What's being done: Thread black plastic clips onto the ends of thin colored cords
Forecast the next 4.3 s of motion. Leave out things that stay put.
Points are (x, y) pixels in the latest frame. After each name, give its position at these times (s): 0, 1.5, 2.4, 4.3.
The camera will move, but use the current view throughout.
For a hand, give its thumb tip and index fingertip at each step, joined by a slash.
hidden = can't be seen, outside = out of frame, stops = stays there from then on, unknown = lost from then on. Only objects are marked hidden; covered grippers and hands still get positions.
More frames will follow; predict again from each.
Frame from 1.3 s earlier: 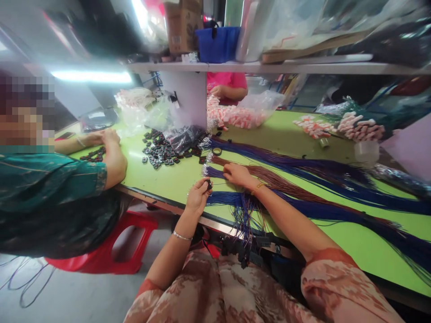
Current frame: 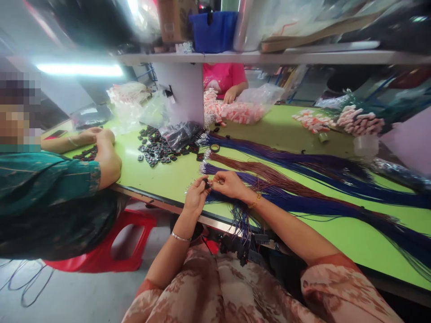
thin brown cord: hidden (260, 169) (257, 178) hidden
right hand: (214, 185)/(216, 187) (226, 159)/(227, 161) (216, 176)/(217, 179) (214, 197)/(213, 199)

